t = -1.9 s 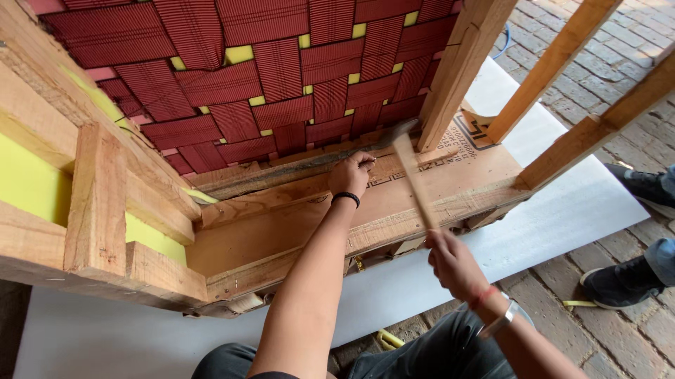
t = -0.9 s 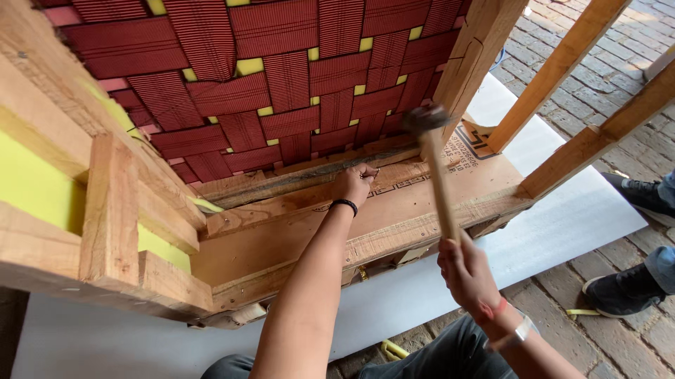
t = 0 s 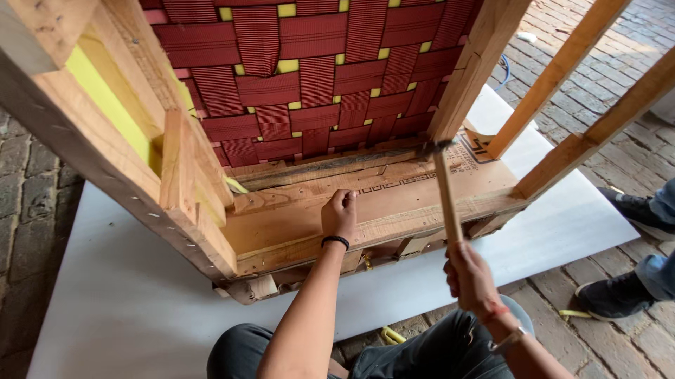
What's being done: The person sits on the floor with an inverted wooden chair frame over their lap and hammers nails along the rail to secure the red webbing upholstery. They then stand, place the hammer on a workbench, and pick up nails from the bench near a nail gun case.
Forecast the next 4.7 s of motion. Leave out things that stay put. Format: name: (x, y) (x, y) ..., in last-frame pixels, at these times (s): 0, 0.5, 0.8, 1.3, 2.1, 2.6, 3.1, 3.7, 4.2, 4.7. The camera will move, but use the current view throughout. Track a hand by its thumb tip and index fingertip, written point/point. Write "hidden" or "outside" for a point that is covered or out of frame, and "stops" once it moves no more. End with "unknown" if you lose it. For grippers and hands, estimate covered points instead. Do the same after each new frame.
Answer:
wooden-handled hammer: (447, 200) (423, 200) (592, 189) (538, 143) (558, 156) (592, 202) (515, 151) (556, 159) (479, 189) (449, 200)
right hand: (460, 241)/(449, 254) (437, 232)/(433, 251) (564, 216)/(521, 216) (529, 213)/(497, 217) (478, 196)/(463, 211) (575, 221)/(521, 214) (507, 227)/(478, 236) (526, 220)/(499, 235) (487, 232)/(471, 245) (459, 226)/(454, 251)

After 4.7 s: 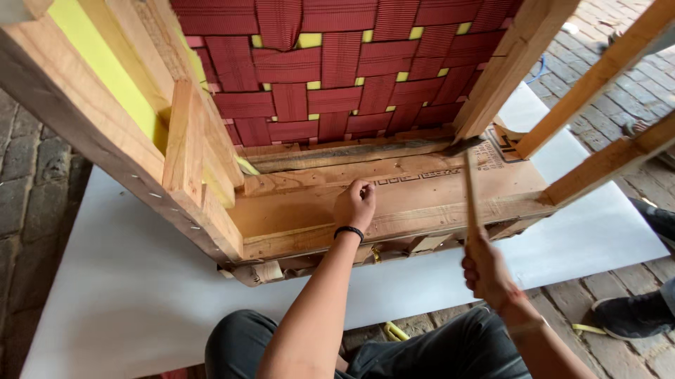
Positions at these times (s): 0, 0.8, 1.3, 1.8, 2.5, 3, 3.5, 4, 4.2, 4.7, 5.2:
wooden-handled hammer: (471, 200) (545, 154) (451, 228) (448, 251) (448, 249) (467, 248) (470, 241) (485, 234) (483, 217) (519, 190) (480, 195)
handful of nails: (364, 193) (364, 196) (349, 200) (404, 272) (403, 264) hidden hidden hidden hidden hidden hidden
metal nail: hidden hidden hidden (419, 300) (426, 294) (431, 302) (431, 264) (435, 169) (434, 168) (439, 170) (441, 167)
left hand: (371, 184)/(370, 185) (371, 191)/(372, 190) (365, 191)/(369, 190) (406, 254)/(412, 258) (402, 244)/(406, 248) (427, 297)/(426, 292) (442, 264)/(440, 262) (436, 165)/(436, 164) (435, 164)/(434, 164) (438, 164)/(437, 164) (442, 162)/(440, 162)
right hand: (479, 228)/(470, 253) (547, 229)/(511, 234) (459, 264)/(454, 290) (431, 297)/(432, 301) (432, 295)/(438, 305) (441, 288)/(442, 298) (449, 277)/(449, 285) (490, 285)/(474, 293) (495, 271)/(476, 275) (515, 236)/(494, 240) (494, 241)/(487, 263)

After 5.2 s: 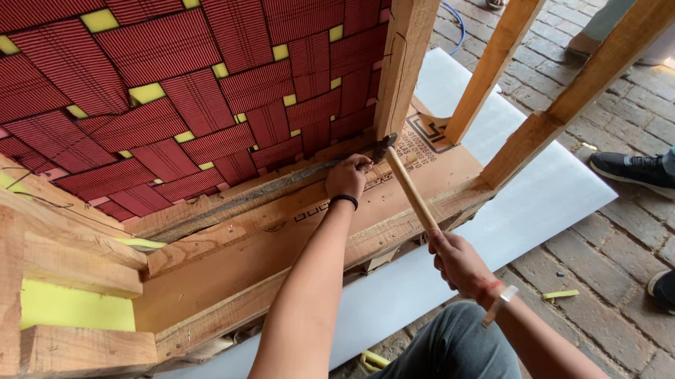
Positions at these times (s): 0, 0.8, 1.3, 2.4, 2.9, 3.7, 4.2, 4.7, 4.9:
wooden-handled hammer: (411, 189) (589, 171) (631, 197) (596, 160) (473, 146) (533, 131) (601, 186) (582, 148) (459, 186)
left hand: (371, 161)/(369, 161) (335, 197)/(337, 205) (337, 195)/(335, 197) (343, 203)/(344, 202) (336, 205)/(340, 202) (333, 205)/(336, 206) (335, 204)/(339, 202) (341, 201)/(342, 199) (335, 198)/(338, 199)
right hand: (436, 235)/(435, 259) (515, 243)/(486, 221) (593, 213)/(526, 211) (574, 227)/(513, 224) (499, 211)/(471, 230) (458, 187)/(449, 213) (569, 194)/(512, 209) (549, 192)/(510, 203) (440, 196)/(437, 220)

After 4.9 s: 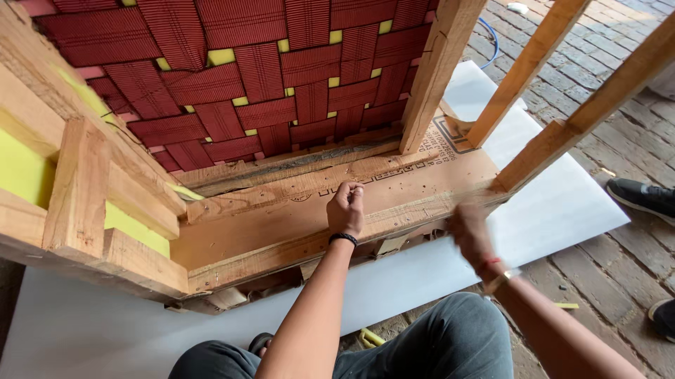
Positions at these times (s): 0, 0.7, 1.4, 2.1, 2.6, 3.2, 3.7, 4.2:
wooden-handled hammer: (480, 189) (423, 185) (434, 232) (466, 231) (462, 184) (459, 190) (461, 208) (459, 210)
metal nail: hidden hidden (387, 174) (425, 158) (428, 158) (429, 161) (431, 170) (425, 160)
left hand: (359, 187)/(361, 189) (357, 195)/(361, 197) (384, 170)/(385, 171) (425, 154)/(423, 153) (427, 158)/(427, 157) (428, 159)/(425, 161) (428, 169)/(433, 169) (424, 156)/(421, 155)
right hand: (460, 196)/(454, 219) (450, 212)/(454, 237) (447, 265)/(443, 291) (469, 273)/(452, 284) (474, 231)/(459, 247) (473, 234)/(465, 255) (464, 248)/(452, 266) (465, 250)/(453, 269)

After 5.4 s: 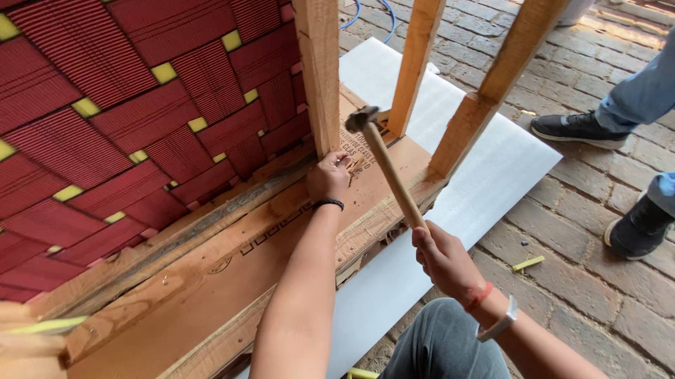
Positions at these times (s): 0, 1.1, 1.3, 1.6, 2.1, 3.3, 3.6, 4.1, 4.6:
wooden-handled hammer: (392, 177) (382, 176) (398, 162) (424, 177) (495, 107) (384, 176) (509, 109) (415, 148) (411, 165)
left hand: (347, 156)/(344, 155) (316, 204)/(320, 205) (319, 203)/(322, 203) stops
right hand: (414, 220)/(417, 243) (401, 215)/(409, 238) (430, 210)/(425, 234) (411, 200)/(416, 217) (430, 182)/(419, 205) (404, 205)/(415, 233) (511, 181)/(472, 191) (447, 199)/(433, 225) (424, 198)/(423, 225)

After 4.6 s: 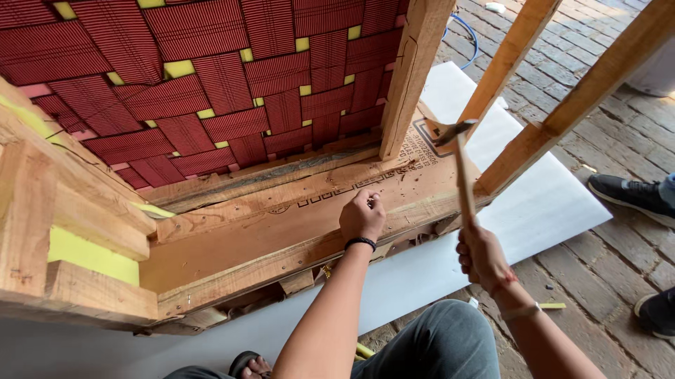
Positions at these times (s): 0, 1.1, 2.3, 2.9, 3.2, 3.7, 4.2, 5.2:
wooden-handled hammer: (465, 184) (431, 192) (475, 247) (524, 288) (520, 292) (526, 255) (546, 254) (511, 245)
handful of nails: (371, 202) (373, 204) (324, 291) hidden hidden hidden hidden (400, 198)
metal nail: hidden hidden hidden (468, 196) (470, 201) (476, 202) (480, 207) (478, 198)
left hand: (374, 194)/(377, 195) (375, 196)/(378, 197) (325, 273)/(327, 277) (463, 196)/(464, 194) (466, 196)/(470, 195) (469, 199)/(473, 199) (469, 202)/(477, 205) (412, 191)/(418, 192)
right hand: (469, 217)/(461, 241) (442, 225)/(443, 249) (440, 299)/(445, 305) (509, 355)/(512, 345) (515, 362)/(517, 347) (537, 318)/(520, 318) (544, 305)/(529, 311) (520, 288)/(510, 308)

